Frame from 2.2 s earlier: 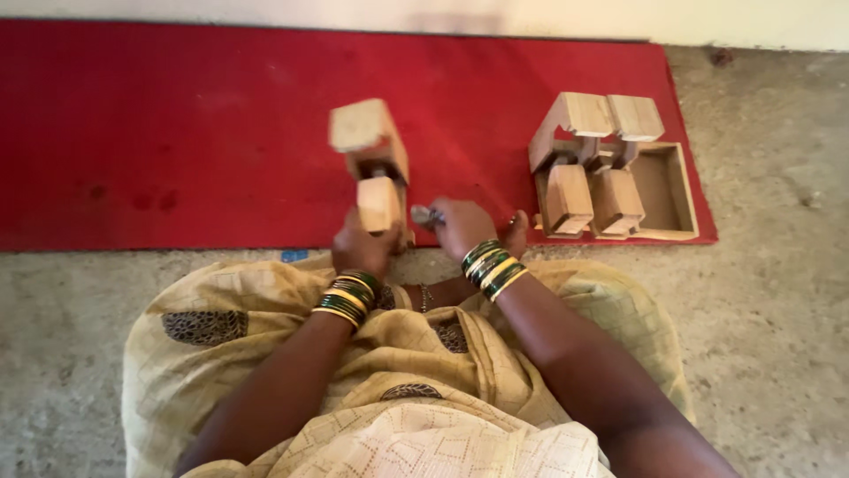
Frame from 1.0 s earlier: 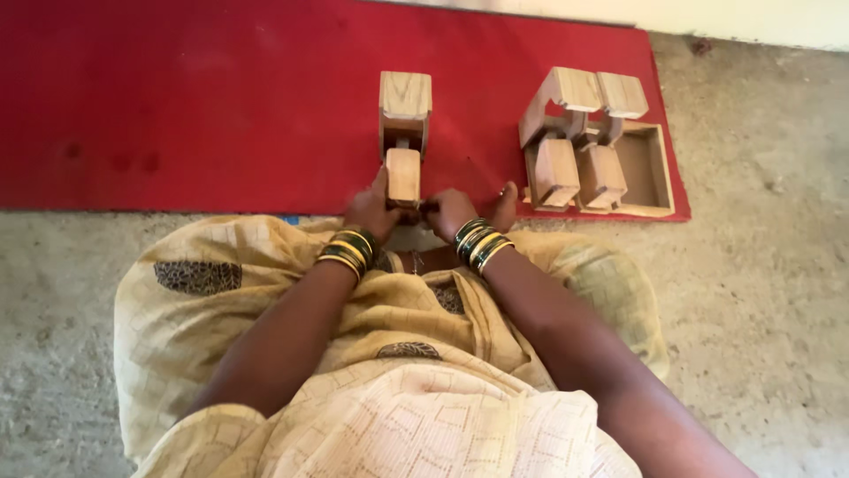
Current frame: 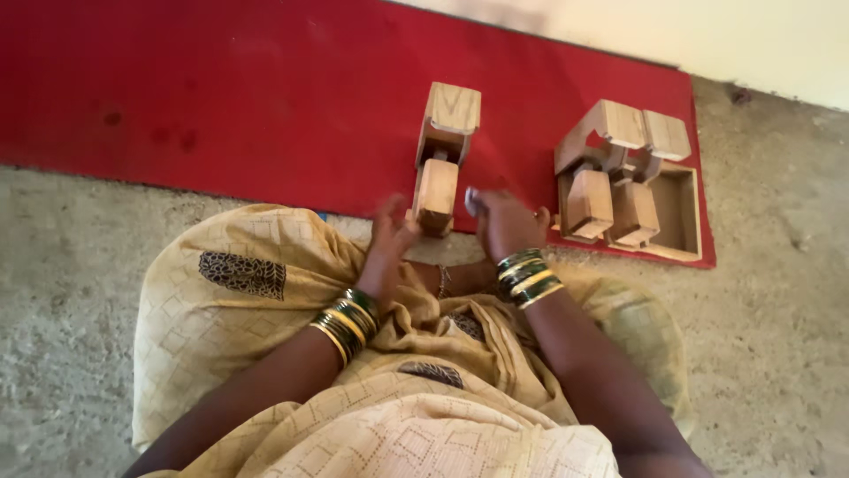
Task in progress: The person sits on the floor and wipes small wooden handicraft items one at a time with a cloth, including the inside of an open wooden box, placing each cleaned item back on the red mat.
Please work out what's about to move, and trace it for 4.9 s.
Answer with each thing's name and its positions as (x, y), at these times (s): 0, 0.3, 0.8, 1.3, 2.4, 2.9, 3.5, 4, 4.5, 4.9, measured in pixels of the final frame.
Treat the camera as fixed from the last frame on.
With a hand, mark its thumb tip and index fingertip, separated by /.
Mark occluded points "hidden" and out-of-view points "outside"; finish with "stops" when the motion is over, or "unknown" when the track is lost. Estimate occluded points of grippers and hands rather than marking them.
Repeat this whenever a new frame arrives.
small pale blue-white cloth: (472, 200) (437, 183) (435, 205) (432, 228) (449, 166) (443, 159) (434, 157) (433, 171) (430, 172) (442, 167)
left hand: (414, 230)/(408, 208) (390, 201)/(395, 206) (384, 202)/(414, 213) (385, 205)/(411, 215) (391, 203)/(399, 200) (397, 207)/(405, 209) (401, 209)/(414, 217) (410, 210)/(413, 208) stops
right hand: (478, 216)/(477, 214) (442, 185)/(432, 177) (412, 192)/(421, 191) (451, 220)/(445, 220) (463, 183)/(460, 171) (451, 167)/(457, 167) (429, 172)/(447, 164) (421, 179)/(439, 165) (416, 176)/(433, 178) (424, 162)/(446, 187)

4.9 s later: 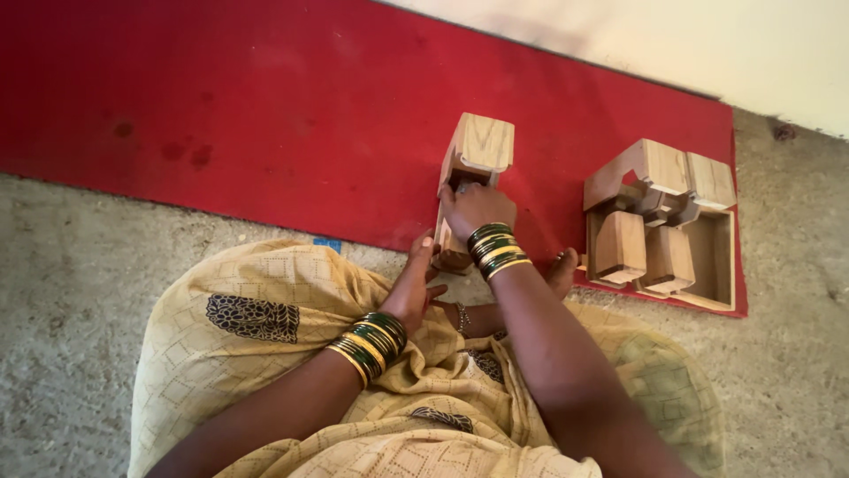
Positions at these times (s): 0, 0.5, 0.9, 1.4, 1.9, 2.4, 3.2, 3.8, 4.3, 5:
small pale blue-white cloth: (463, 190) (470, 179) (453, 176) (443, 187) (442, 183) (441, 189) (441, 198) (490, 181) (487, 190) (487, 108)
left hand: (426, 238)/(432, 231) (429, 239)/(438, 232) (430, 239)/(436, 233) (429, 240)/(434, 233) (429, 241)/(438, 234) (431, 241)/(438, 234) (434, 243)/(440, 233) (435, 240)/(443, 232) (437, 240)/(445, 232) (443, 240)/(445, 232)
right hand: (445, 185)/(465, 210) (439, 188)/(468, 196) (439, 190)/(454, 193) (440, 196)/(447, 176) (438, 196)/(454, 168) (438, 195)/(448, 173) (458, 181)/(466, 202) (512, 175)/(507, 169) (495, 186)/(493, 181) (488, 107)/(480, 95)

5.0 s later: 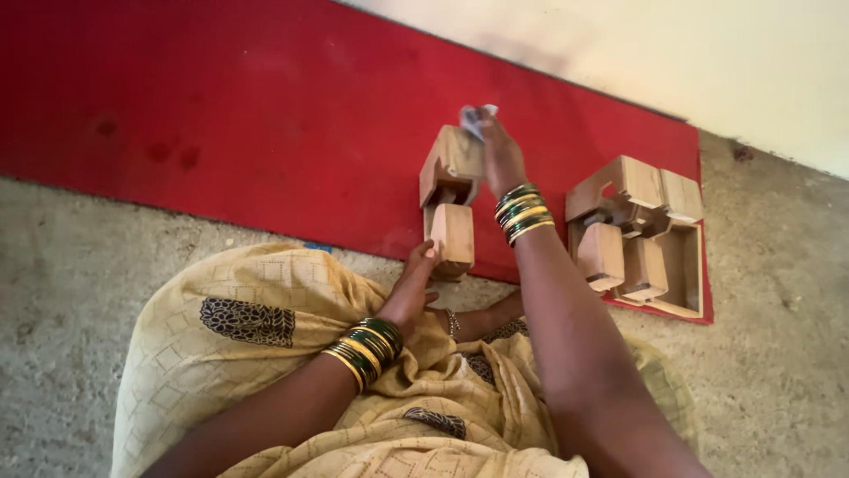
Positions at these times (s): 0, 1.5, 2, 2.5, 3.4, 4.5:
small pale blue-white cloth: (475, 121) (465, 188) (472, 183) (465, 186) (480, 215) (478, 252)
right hand: (477, 121)/(468, 108) (462, 201)/(472, 195) (434, 205)/(442, 188) (448, 201)/(457, 202) (476, 240)/(467, 231) (517, 244)/(516, 242)

